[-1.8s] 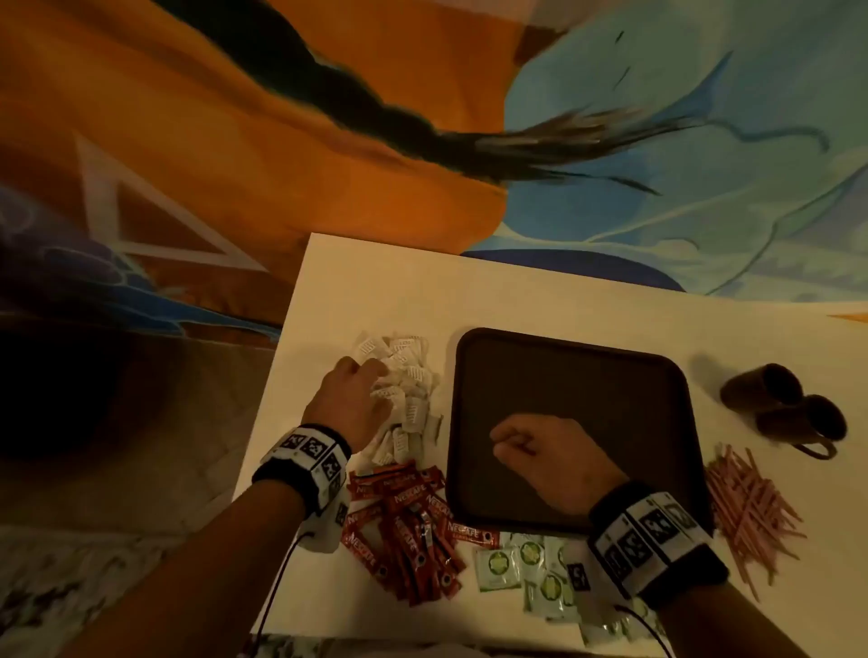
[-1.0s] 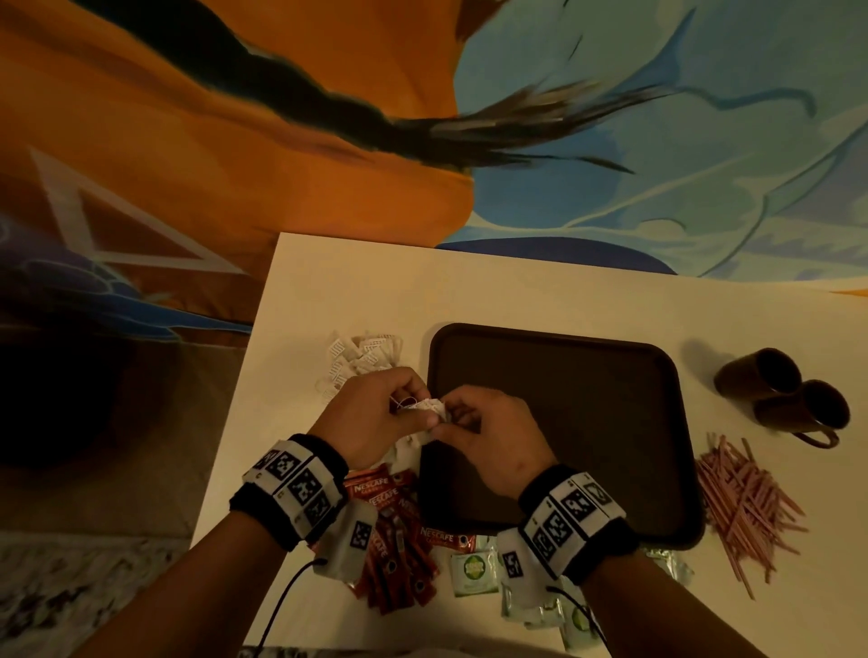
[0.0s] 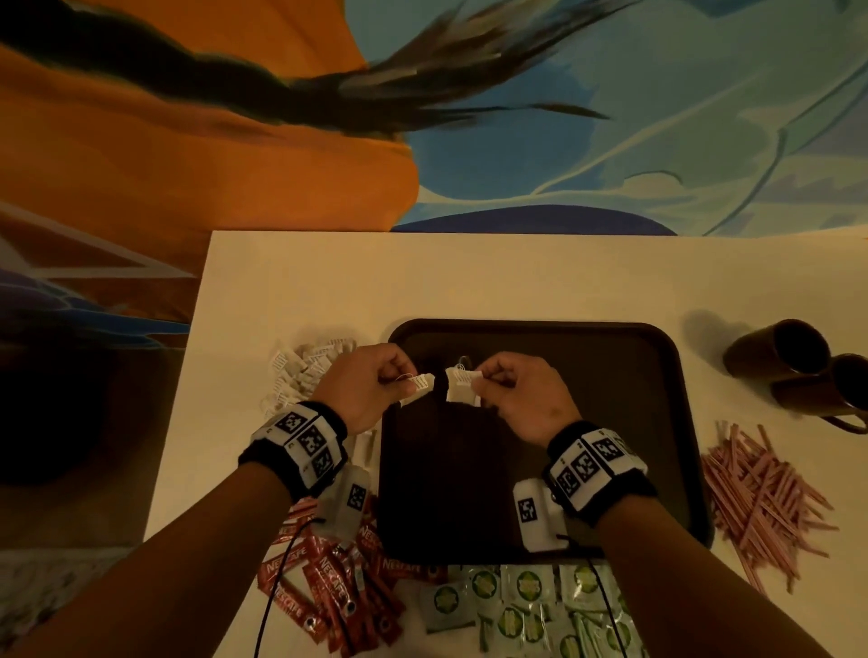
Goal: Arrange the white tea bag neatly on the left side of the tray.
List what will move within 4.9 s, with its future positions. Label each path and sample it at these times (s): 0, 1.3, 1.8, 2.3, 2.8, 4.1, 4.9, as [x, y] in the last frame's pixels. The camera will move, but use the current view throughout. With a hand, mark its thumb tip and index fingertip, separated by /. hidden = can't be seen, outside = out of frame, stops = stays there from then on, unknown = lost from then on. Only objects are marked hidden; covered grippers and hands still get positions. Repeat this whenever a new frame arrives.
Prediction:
white tea bag: [418, 388] [422, 338] stops
white tea bag: [462, 387] [450, 338] [446, 336] [438, 337] [453, 336] stops
white tea bag: hidden hidden hidden hidden [333, 437] [334, 436] [354, 434]
left hand: [414, 385]/[413, 379] [415, 325]/[416, 319] [413, 348]/[414, 330] [389, 351]/[387, 332] [290, 402]/[286, 395] [303, 418]/[291, 412] [311, 416]/[312, 409]
right hand: [473, 380]/[474, 382] [463, 327]/[468, 332] [453, 346]/[452, 335] [433, 358]/[434, 340] [353, 421]/[350, 410] [343, 427]/[351, 425] [364, 425]/[363, 419]

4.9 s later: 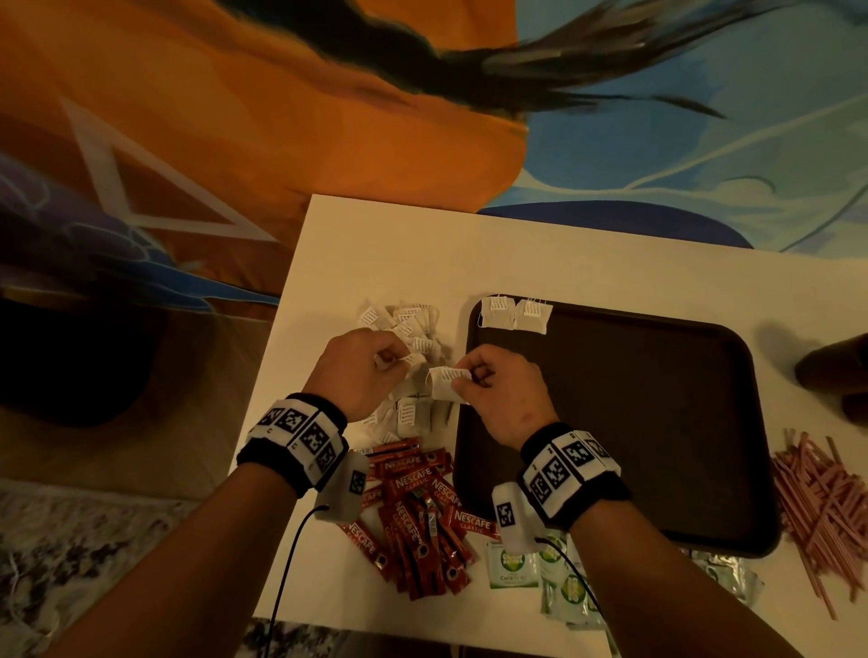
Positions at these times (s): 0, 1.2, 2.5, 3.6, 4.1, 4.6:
white tea bag: [412, 366] [496, 347] [498, 328] stops
white tea bag: [449, 384] [535, 351] [531, 328] stops
left hand: [406, 364]/[406, 359] [500, 336]/[501, 330] [496, 336]/[498, 322] [384, 395]/[385, 383] [392, 383]/[397, 372] [380, 378]/[376, 374]
right hand: [456, 379]/[456, 372] [546, 341]/[546, 338] [530, 331]/[552, 326] [425, 409]/[418, 398] [410, 423]/[401, 387] [405, 424]/[404, 396]

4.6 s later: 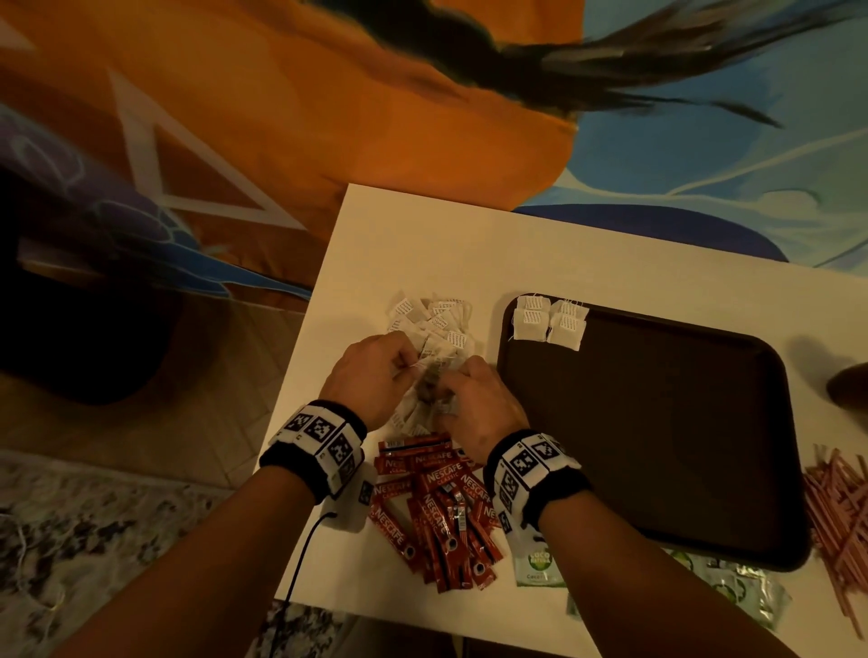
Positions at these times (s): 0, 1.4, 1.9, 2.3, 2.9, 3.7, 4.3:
white tea bag: [420, 368] [528, 348] [527, 344] stops
white tea bag: [439, 384] [562, 358] [558, 348] [559, 345] stops
left hand: [416, 370]/[412, 366] [533, 336]/[532, 330] [530, 330]/[532, 325] [528, 343]/[537, 333] [520, 341]/[528, 327] [405, 388]/[400, 387] [426, 414]/[412, 418]
right hand: [437, 417]/[436, 389] [575, 352]/[583, 345] [571, 341]/[585, 331] [567, 347]/[578, 337] [556, 354]/[563, 338] [459, 394]/[464, 374] [457, 400]/[462, 386]

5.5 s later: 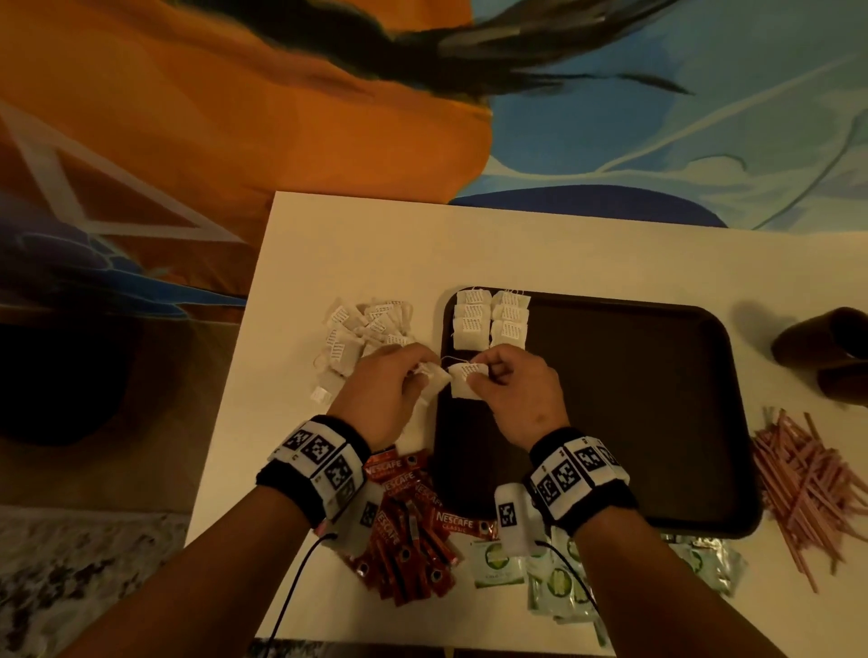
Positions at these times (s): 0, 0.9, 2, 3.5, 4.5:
white tea bag: [433, 380] [469, 364] [471, 351] [470, 343] [470, 343]
white tea bag: [468, 380] [515, 364] [505, 351] stops
white tea bag: hidden hidden hidden [327, 421] [341, 381]
left hand: [427, 373]/[442, 363] [470, 354]/[470, 340] [462, 363]/[471, 351] [332, 425]/[330, 411] [334, 386]/[329, 377]
right hand: [470, 374]/[471, 362] [521, 359]/[526, 344] [506, 366]/[507, 349] [393, 443]/[377, 426] [413, 407]/[397, 390]

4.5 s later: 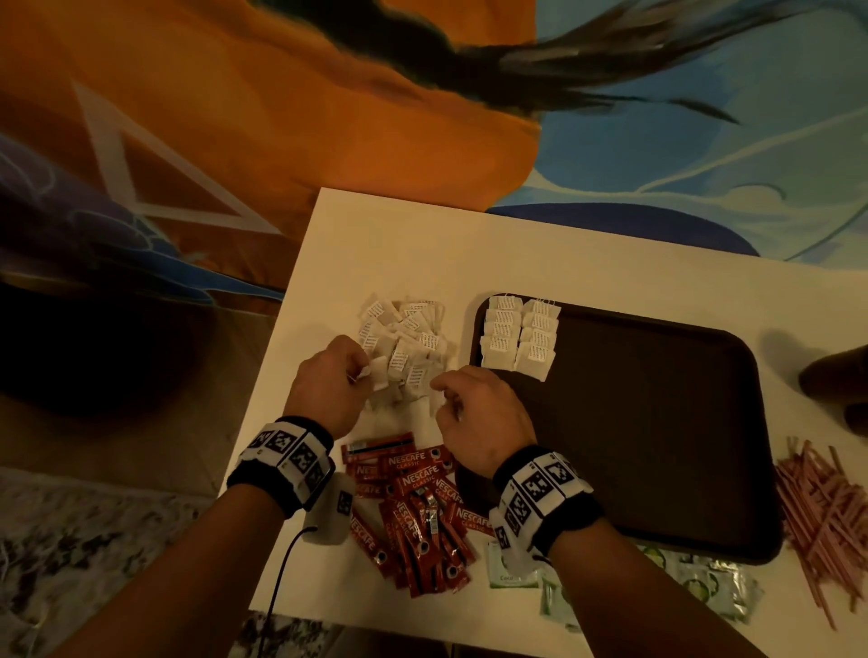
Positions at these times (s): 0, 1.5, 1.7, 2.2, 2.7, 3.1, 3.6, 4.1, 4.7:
white tea bag: [374, 372] [500, 375] [502, 372] [505, 370] [503, 367] [497, 362] stops
left hand: [366, 377]/[363, 367] [499, 366]/[499, 354] [499, 362]/[501, 348] [496, 384]/[502, 367] [492, 382]/[496, 366] [452, 375]/[454, 361] [384, 401]/[378, 392] [396, 380]/[381, 372] [401, 372]/[394, 370]
right hand: [444, 402]/[429, 385] [546, 375]/[541, 356] [544, 372]/[543, 354] [537, 389]/[550, 363] [532, 390]/[545, 366] [522, 384]/[534, 359] [434, 406]/[437, 384] [424, 386]/[425, 357] [428, 388]/[427, 382]

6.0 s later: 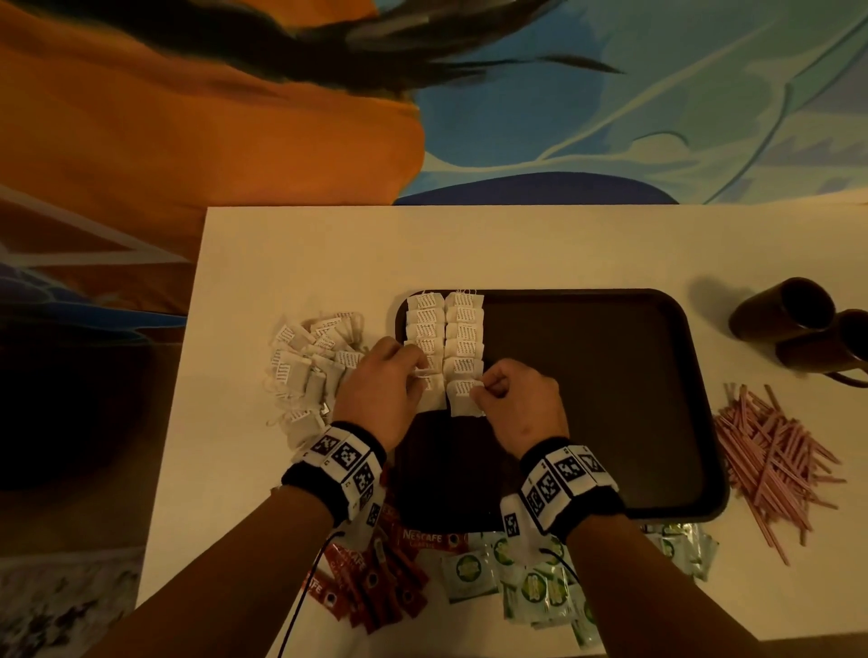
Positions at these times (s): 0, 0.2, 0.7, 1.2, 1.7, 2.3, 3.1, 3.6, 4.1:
white tea bag: hidden hidden hidden hidden hidden [298, 424] [294, 448] [293, 447] [402, 425]
white tea bag: hidden hidden hidden hidden hidden [323, 419] [322, 432] [328, 439] [432, 422]
left hand: [421, 382]/[424, 371] [430, 404]/[429, 390] [417, 411]/[422, 395] [423, 409]/[425, 397] [329, 418]/[328, 404] [296, 445]/[288, 429] [298, 445]/[291, 448] [296, 440]/[293, 443] [401, 420]/[402, 415]
right hand: [476, 386]/[484, 382] [470, 404]/[486, 384] [464, 407]/[481, 385] [460, 408]/[482, 379] [383, 433]/[381, 422] [318, 422]/[335, 388] [311, 442]/[330, 422] [329, 430]/[328, 430] [432, 418]/[431, 415]

